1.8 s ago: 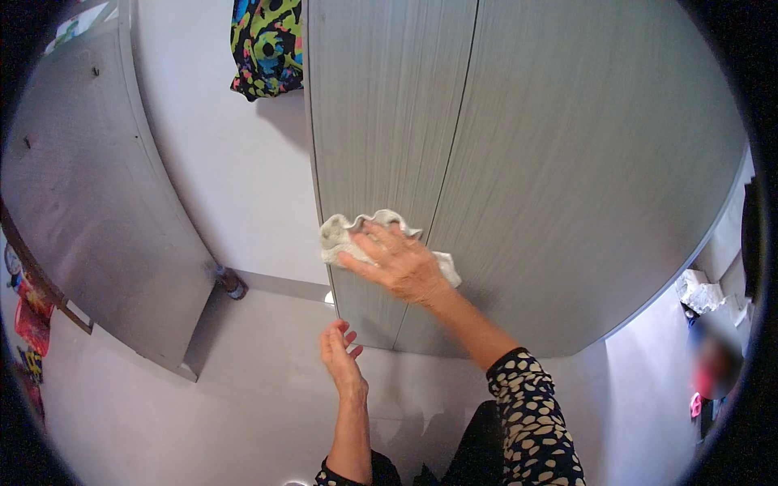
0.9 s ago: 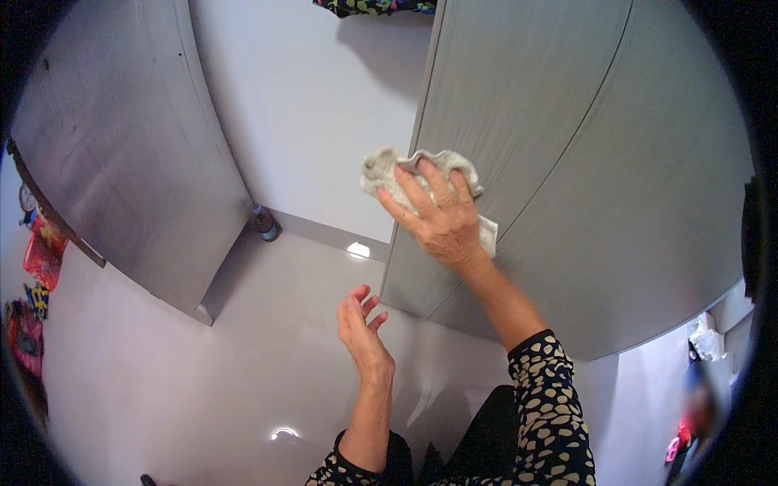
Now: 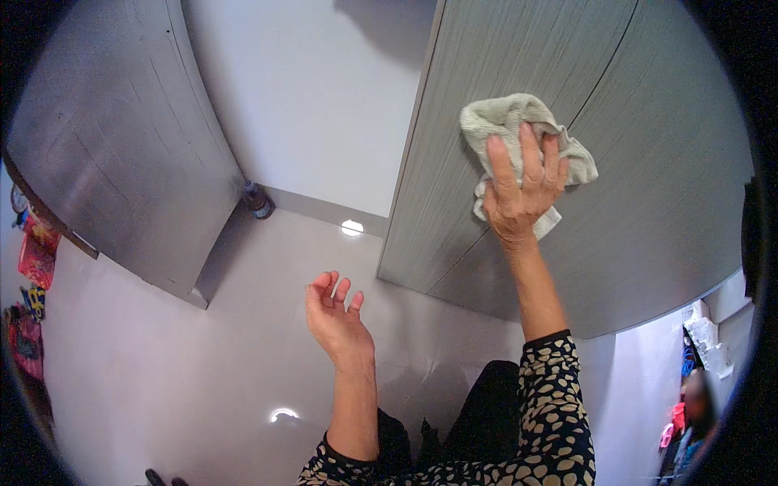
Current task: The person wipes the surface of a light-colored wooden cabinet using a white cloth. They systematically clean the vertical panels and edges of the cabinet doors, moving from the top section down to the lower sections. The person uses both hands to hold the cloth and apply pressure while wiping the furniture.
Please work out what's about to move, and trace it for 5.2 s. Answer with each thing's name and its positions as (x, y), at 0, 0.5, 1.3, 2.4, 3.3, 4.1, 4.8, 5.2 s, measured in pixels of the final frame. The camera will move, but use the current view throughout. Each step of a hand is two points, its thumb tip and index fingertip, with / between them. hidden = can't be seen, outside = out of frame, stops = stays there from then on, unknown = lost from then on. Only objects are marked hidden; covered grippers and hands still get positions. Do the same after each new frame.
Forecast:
white cleaning cloth: (525, 148) (438, 231) (441, 259) (552, 223) (592, 244) (523, 309) (554, 281) (509, 312)
left hand: (311, 286)/(328, 279) (312, 307)/(326, 300) (328, 282)/(343, 280) (346, 215)/(346, 218) (428, 199)/(431, 163) (423, 197)/(425, 161) (455, 214)/(465, 185) (438, 204)/(445, 171)
right hand: (496, 164)/(486, 142) (431, 244)/(407, 236) (434, 274)/(415, 263) (526, 221)/(550, 214) (571, 237)/(604, 240) (542, 313)/(545, 320) (541, 272)/(566, 281) (527, 315)/(530, 325)

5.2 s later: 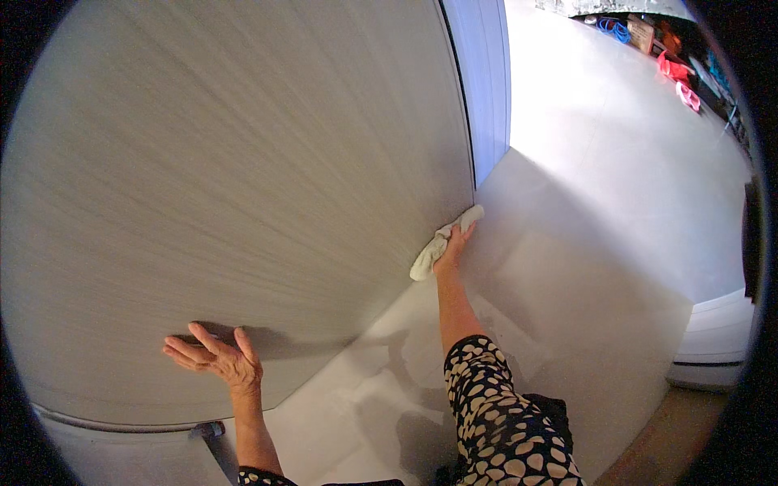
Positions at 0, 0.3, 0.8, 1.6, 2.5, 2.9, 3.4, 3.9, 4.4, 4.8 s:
white cleaning cloth: (442, 241) (434, 206) (409, 182) (332, 238) (422, 248) (346, 247) (408, 235) (399, 282) (405, 251) (348, 250)
left hand: (238, 329)/(194, 323) (252, 318)/(207, 311) unknown
right hand: (456, 223)/(473, 219) (432, 197)/(460, 176) (389, 202)/(412, 168) (317, 266)/(319, 235) (429, 236)/(454, 224) (328, 275)/(330, 253) (403, 224)/(434, 202) (417, 266)/(430, 270) (405, 242)/(432, 232) (339, 277)/(336, 254)

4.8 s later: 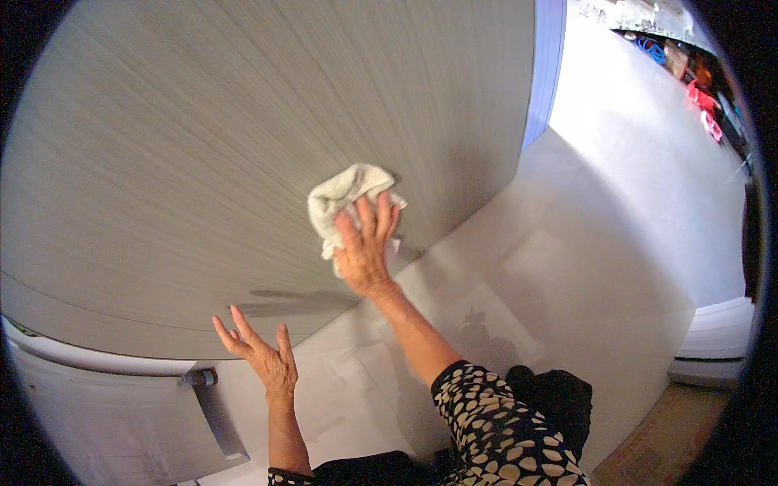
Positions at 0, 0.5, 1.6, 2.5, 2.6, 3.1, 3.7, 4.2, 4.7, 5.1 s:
white cleaning cloth: (353, 209) (417, 246) (346, 212) (397, 266) (414, 243) (390, 227) (327, 288) (335, 309) (360, 305) (464, 218)
right hand: (337, 242)/(338, 209) (424, 234)/(453, 229) (338, 240)/(336, 219) (403, 254)/(432, 247) (410, 239)/(443, 225) (375, 249)/(381, 228) (323, 302)/(301, 309) (329, 328)/(311, 333) (374, 306)/(352, 326) (467, 224)/(448, 248)

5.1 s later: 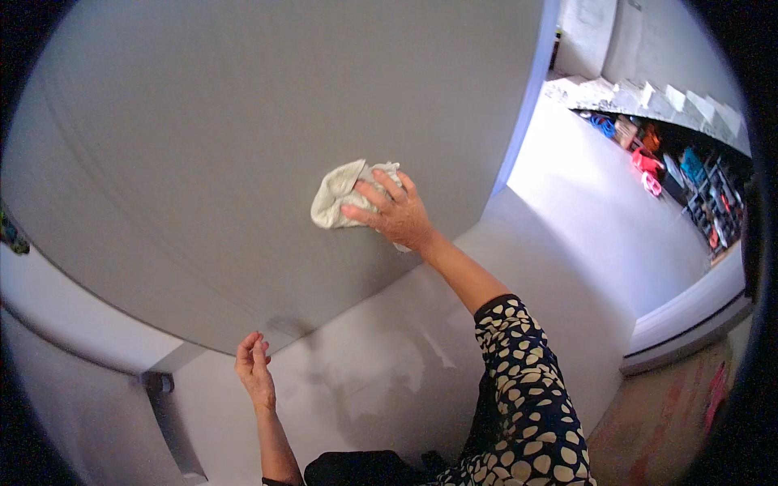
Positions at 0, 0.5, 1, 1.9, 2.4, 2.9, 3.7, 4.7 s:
white cleaning cloth: (359, 197) (441, 155) (479, 118) outside (496, 46) (512, 39) (501, 87) (484, 156)
left hand: (257, 336)/(256, 329) (308, 243)/(308, 240) (416, 108)/(422, 80) (419, 115)/(418, 85) (422, 113)/(417, 81) (410, 122)/(403, 92) (448, 93)/(449, 56) (461, 78)/(462, 50)
right hand: (365, 208)/(342, 207) (428, 159)/(451, 134) (478, 119)/(497, 102) (510, 8)/outside (486, 65)/(483, 46) (505, 49)/(521, 29) (497, 88)/(511, 81) (489, 146)/(499, 150)

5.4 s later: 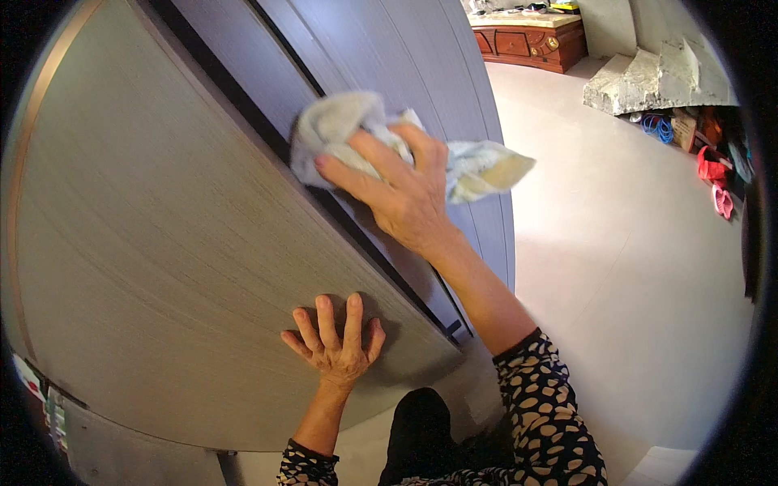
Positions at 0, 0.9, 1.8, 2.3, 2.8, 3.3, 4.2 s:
white cleaning cloth: (387, 148) (453, 282) (482, 200) (363, 112) (465, 163) (503, 269) (479, 235)
left hand: (371, 322)/(350, 298) (368, 315)/(349, 293) (371, 316)/(356, 292) (375, 315)/(361, 292) (360, 314)/(347, 290) (357, 309)/(342, 285) (345, 315)/(329, 292)
right hand: (355, 187)/(326, 174) (448, 285)/(454, 255) (489, 176)/(510, 150) (344, 120)/(314, 95) (461, 173)/(470, 139) (519, 245)/(531, 234) (463, 246)/(481, 226)

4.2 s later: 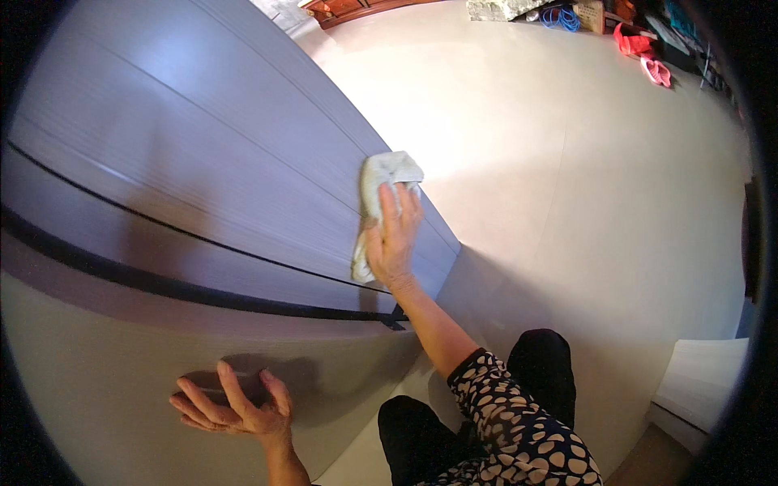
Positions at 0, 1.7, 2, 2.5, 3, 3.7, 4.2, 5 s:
white cleaning cloth: (385, 200) (431, 264) (432, 259) (394, 243) (441, 279) (352, 229) (382, 262) (429, 298)
left hand: (257, 373)/(219, 362) (260, 389)/(225, 377) (279, 349)/(251, 333) (284, 335)/(262, 315) (282, 336)/(260, 318) (298, 335)/(285, 318) (296, 333)/(281, 316) (287, 332)/(267, 312)
right hand: (373, 221)/(384, 189) (434, 257)/(448, 246) (432, 255)/(449, 243) (383, 264)/(391, 238) (440, 271)/(458, 263) (347, 253)/(356, 223) (390, 288)/(370, 282) (425, 290)/(431, 287)

